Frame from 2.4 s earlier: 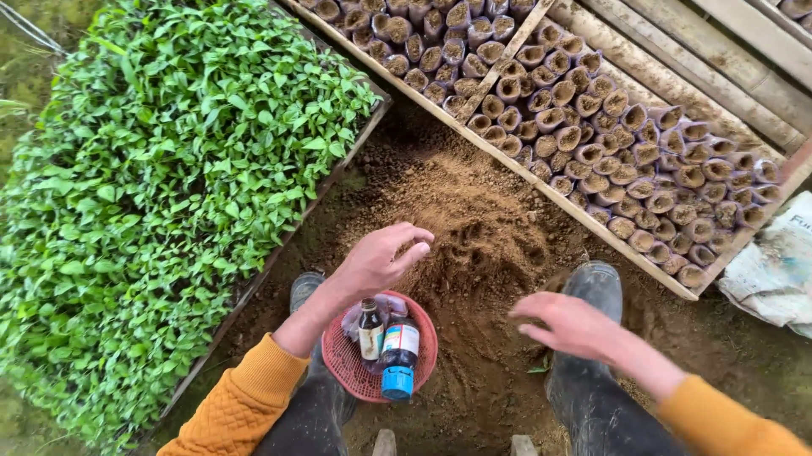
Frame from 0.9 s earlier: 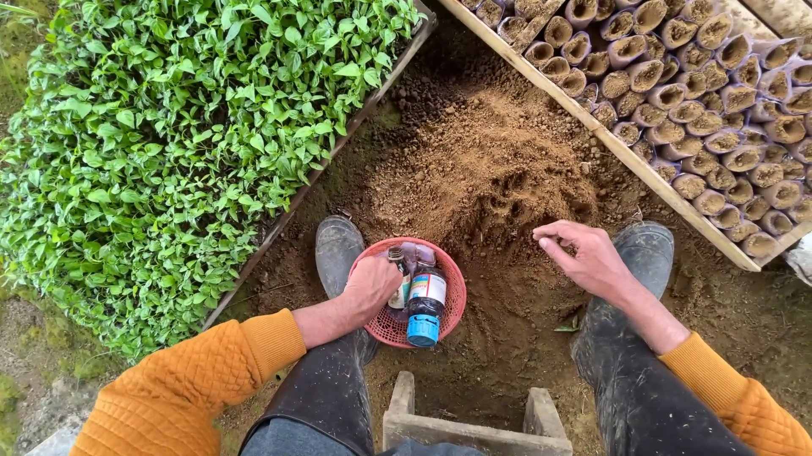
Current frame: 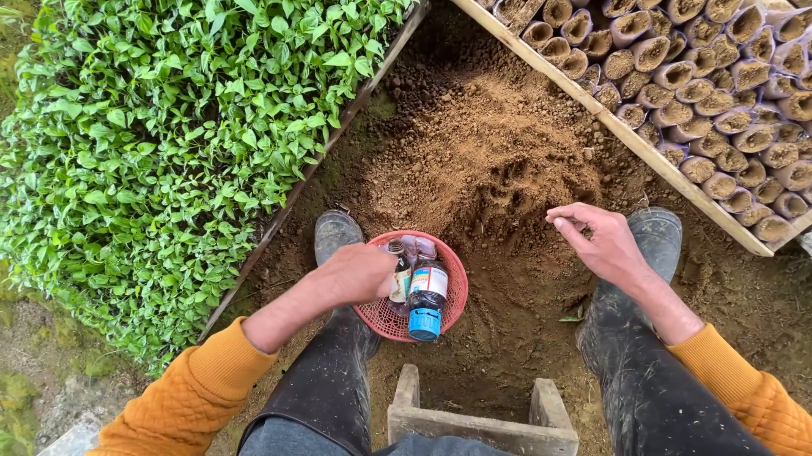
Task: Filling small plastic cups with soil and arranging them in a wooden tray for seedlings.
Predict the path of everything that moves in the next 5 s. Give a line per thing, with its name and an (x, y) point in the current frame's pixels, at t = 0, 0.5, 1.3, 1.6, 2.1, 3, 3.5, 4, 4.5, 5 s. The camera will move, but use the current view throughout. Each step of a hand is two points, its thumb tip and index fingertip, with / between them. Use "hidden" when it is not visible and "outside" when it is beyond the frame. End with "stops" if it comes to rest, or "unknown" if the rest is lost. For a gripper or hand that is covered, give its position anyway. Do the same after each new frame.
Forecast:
small translucent plastic seedling cup: hidden hidden hidden hidden hidden (511, 212) (535, 204) (532, 197) (539, 181) (539, 190)
left hand: (388, 284)/(380, 284) (400, 302)/(384, 281) (375, 288)/(374, 287) (372, 295)/(369, 302) (405, 266)/(406, 274) (503, 218)/(497, 217) (521, 203)/(518, 182) (514, 184)/(519, 196) (469, 142)/(502, 161) (522, 189)/(509, 162)
right hand: (557, 219)/(547, 216) (527, 238)/(516, 236) (532, 236)/(521, 232) (534, 234)/(523, 230) (534, 235)/(523, 230) (517, 206)/(514, 206) (539, 182)/(533, 181) (526, 201)/(535, 169) (544, 181)/(555, 165) (526, 189)/(535, 181)

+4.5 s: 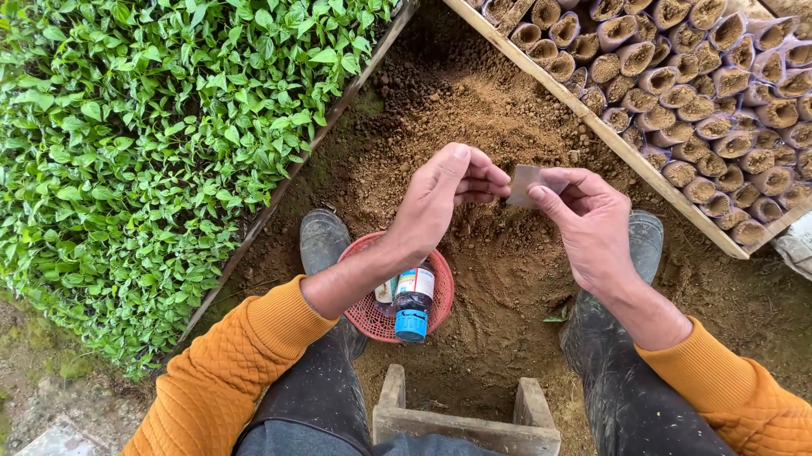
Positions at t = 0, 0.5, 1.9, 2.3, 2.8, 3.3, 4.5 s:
small translucent plastic seedling cup: (528, 186) (528, 196) (519, 190) (519, 193) (480, 170) (464, 186) (473, 186)
left hand: (459, 147)/(492, 167) (511, 195)/(499, 167) (496, 187)/(493, 159) (498, 187)/(503, 156) (471, 156)/(460, 111) (499, 249)/(484, 199) (490, 235)/(449, 222)
right hand: (533, 186)/(544, 170) (515, 194)/(524, 187) (513, 199)/(525, 170) (502, 204)/(509, 180) (492, 224)/(505, 184) (525, 198)/(516, 188) (544, 204)/(538, 186)

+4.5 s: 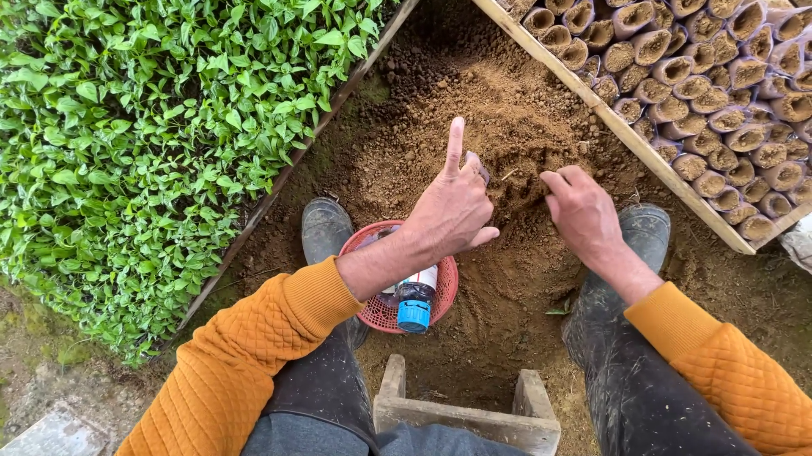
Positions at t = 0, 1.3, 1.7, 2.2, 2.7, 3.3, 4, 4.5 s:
left hand: (496, 227)/(454, 212) (501, 237)/(469, 219) (501, 241)/(466, 216) (503, 248)/(466, 220) (494, 245)/(455, 215) (500, 239)/(460, 215) stops
right hand: (550, 196)/(545, 177) (508, 194)/(506, 178) (527, 187)/(504, 162) (548, 178)/(523, 153) (533, 208)/(537, 178) (513, 203)/(511, 181) (551, 185)/(553, 169) (529, 200)/(528, 176)

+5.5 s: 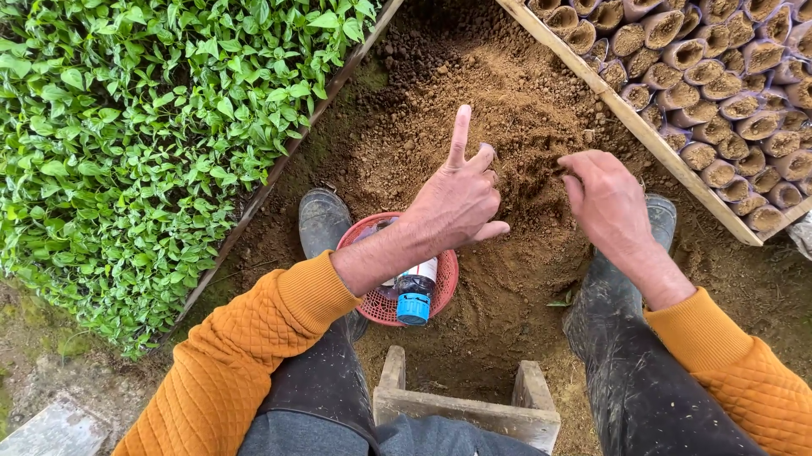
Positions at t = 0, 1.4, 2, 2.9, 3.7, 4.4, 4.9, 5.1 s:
small translucent plastic seedling cup: hidden (489, 157) (505, 147) (504, 188) (443, 132) (491, 173) (496, 169) (485, 163)
left hand: (507, 224)/(466, 202) (505, 220)/(476, 190) (479, 111)/(512, 133) (511, 139)/(522, 181) (433, 87)/(459, 124) (497, 127)/(526, 147) (509, 134)/(527, 159) (489, 128)/(511, 152)
right hand: (568, 176)/(563, 163) (493, 176)/(500, 165) (516, 162)/(513, 158) (512, 175)/(510, 172) (477, 177)/(451, 154) (500, 172)/(493, 154) (531, 172)/(493, 165) (536, 155)/(502, 145)

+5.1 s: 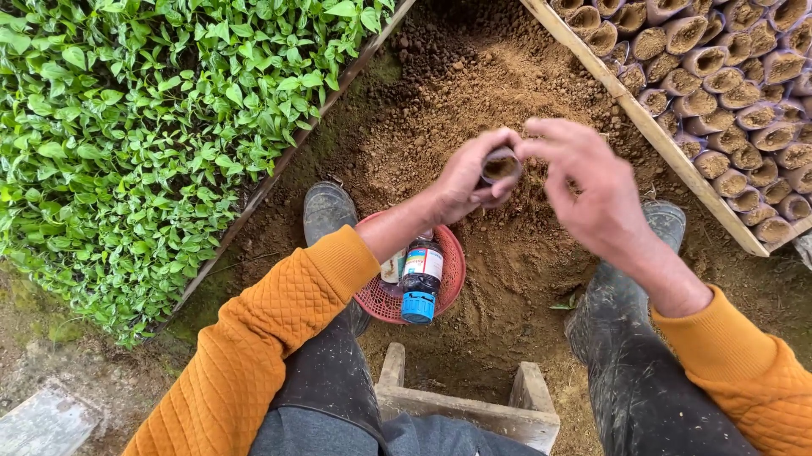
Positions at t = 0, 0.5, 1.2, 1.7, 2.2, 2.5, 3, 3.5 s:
small translucent plastic seedling cup: (499, 167) (459, 131) (510, 168) (512, 171) (509, 188) (510, 182) (513, 173) (466, 121)
left hand: (506, 131)/(527, 157) (458, 89)/(483, 118) (517, 128)/(540, 159) (517, 129)/(529, 164) (518, 143)/(529, 184) (521, 149)/(529, 176) (521, 139)/(532, 172) (463, 85)/(485, 103)
right hand: (553, 162)/(519, 150) (478, 169)/(469, 163) (521, 177)/(513, 151) (513, 195)/(524, 180) (546, 182)/(533, 175) (532, 193)/(520, 166) (546, 181)/(515, 178) (498, 226)/(471, 213)

